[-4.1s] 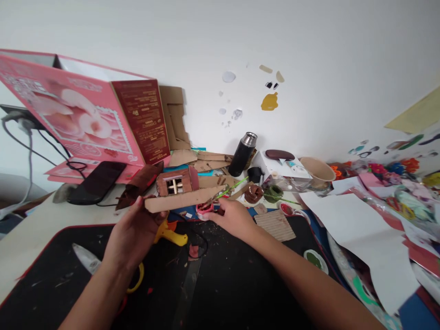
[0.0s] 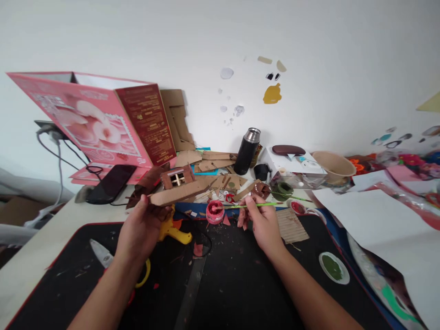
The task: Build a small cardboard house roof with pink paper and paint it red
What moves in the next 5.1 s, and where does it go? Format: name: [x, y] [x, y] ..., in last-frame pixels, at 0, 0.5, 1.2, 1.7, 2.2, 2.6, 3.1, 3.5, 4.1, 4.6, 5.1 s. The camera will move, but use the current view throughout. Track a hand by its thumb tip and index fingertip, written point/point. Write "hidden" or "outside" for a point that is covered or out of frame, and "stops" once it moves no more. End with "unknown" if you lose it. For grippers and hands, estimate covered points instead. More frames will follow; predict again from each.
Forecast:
cardboard boat with house cabin: [181, 186] [188, 186] [199, 193] [195, 191] [197, 193] [195, 191] [195, 192] [193, 191] [190, 191] stops
green paintbrush: [249, 206] [259, 210] [264, 217] [264, 215] [259, 218] [269, 209] [262, 214] [271, 207] [274, 206] [265, 213] [274, 208]
left hand: [147, 194]/[152, 191] [156, 197]/[158, 199] [172, 207]/[171, 202] [167, 204]/[167, 203] [168, 204]/[170, 202] [165, 203]/[167, 202] [167, 203]/[169, 203] [165, 201]/[166, 202] [162, 202]/[165, 201] stops
right hand: [245, 195]/[241, 206] [258, 196]/[244, 205] [258, 205]/[239, 208] [260, 204]/[241, 206] [252, 208]/[234, 210] [266, 197]/[248, 200] [256, 204]/[238, 208] [267, 196]/[249, 198] [271, 195]/[252, 197] [260, 202]/[243, 207] [270, 197]/[251, 200]

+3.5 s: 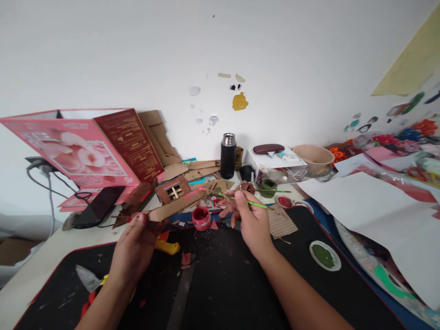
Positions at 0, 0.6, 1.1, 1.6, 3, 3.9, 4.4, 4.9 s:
green paintbrush: [243, 201] [246, 199] [237, 206] [245, 200] [252, 198] stops
right hand: [236, 189]/[225, 196] [239, 188]/[228, 195] [229, 197]/[218, 205] [238, 190]/[226, 197] [245, 186]/[232, 192] stops

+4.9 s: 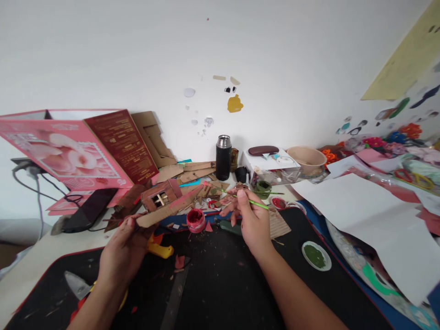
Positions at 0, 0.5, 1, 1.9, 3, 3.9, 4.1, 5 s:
cardboard boat with house cabin: [164, 205] [165, 206] [165, 205] [167, 204] [171, 205] [171, 204] [170, 204] [177, 203]
green paintbrush: [245, 200] [237, 205] [231, 209] [223, 215] [219, 220] [226, 214] [225, 214] [209, 229]
left hand: [135, 215]/[140, 215] [135, 216]/[139, 215] [135, 216]/[139, 214] [137, 216]/[141, 218] [139, 219]/[143, 216] [139, 218]/[142, 217] [139, 219]/[142, 217] [144, 220]/[146, 218]
right hand: [238, 188]/[228, 196] [230, 195]/[219, 202] [224, 199]/[213, 206] [217, 207]/[204, 213] [210, 214]/[197, 217] [217, 208]/[205, 210] [218, 208]/[206, 210] [201, 226]/[191, 230]

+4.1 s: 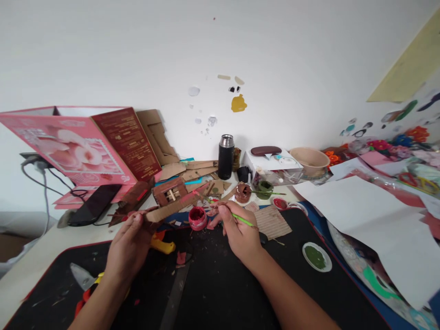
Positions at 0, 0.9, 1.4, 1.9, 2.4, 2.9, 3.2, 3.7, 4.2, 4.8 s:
cardboard boat with house cabin: [173, 202] [180, 201] [178, 200] [181, 200] [180, 201] [180, 201] [180, 201] [182, 200] stops
green paintbrush: [228, 213] [212, 227] [219, 219] [212, 226] [218, 221] [224, 216] [218, 221] [210, 228] [219, 221] [209, 232]
left hand: [143, 215]/[146, 213] [148, 217]/[150, 215] [148, 216]/[150, 214] [150, 216]/[154, 214] [151, 217]/[154, 215] [151, 217]/[153, 215] [150, 217]/[154, 215] [154, 217]/[157, 216] [152, 217]/[157, 214] [157, 218]/[162, 214]
right hand: [220, 207]/[208, 208] [204, 224]/[194, 227] [213, 214]/[201, 216] [203, 224]/[194, 226] [211, 215]/[200, 218] [215, 211]/[203, 212] [211, 215]/[199, 217] [202, 226]/[191, 229] [211, 217]/[200, 219] [200, 230]/[190, 231]

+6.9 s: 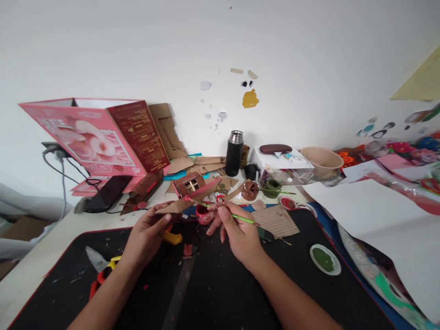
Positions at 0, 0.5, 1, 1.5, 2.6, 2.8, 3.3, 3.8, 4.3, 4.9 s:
cardboard boat with house cabin: [192, 192] [195, 194] [194, 193] [194, 193] [195, 196] [195, 196] [198, 197] stops
green paintbrush: [229, 214] [218, 221] [227, 212] [223, 215] [225, 214] [224, 216] [218, 219] [214, 223] [211, 225] [210, 227]
left hand: [173, 214]/[171, 205] [176, 214]/[174, 205] [173, 214]/[171, 206] [174, 214]/[173, 205] [175, 215]/[174, 205] [176, 215]/[175, 205] [178, 216]/[178, 207] [180, 217]/[178, 211] stops
right hand: [219, 206]/[207, 212] [211, 215]/[201, 220] [220, 204]/[209, 211] [217, 208]/[205, 214] [218, 206]/[207, 212] [216, 208]/[206, 214] [211, 212]/[201, 220] [205, 217]/[196, 224] [203, 219]/[193, 226] [204, 222]/[193, 230]

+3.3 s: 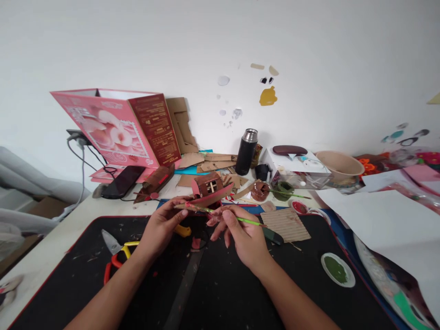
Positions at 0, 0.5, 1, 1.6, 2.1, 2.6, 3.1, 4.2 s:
green paintbrush: [230, 216] [226, 220] [223, 221] [223, 223] [224, 221] [227, 218] [227, 220] [234, 212]
right hand: [224, 209]/[213, 215] [219, 214]/[208, 219] [216, 215]/[205, 221] [218, 218]/[205, 225] [219, 215]/[208, 222] [224, 209]/[213, 216] [222, 213]/[211, 220] [231, 204]/[219, 211]

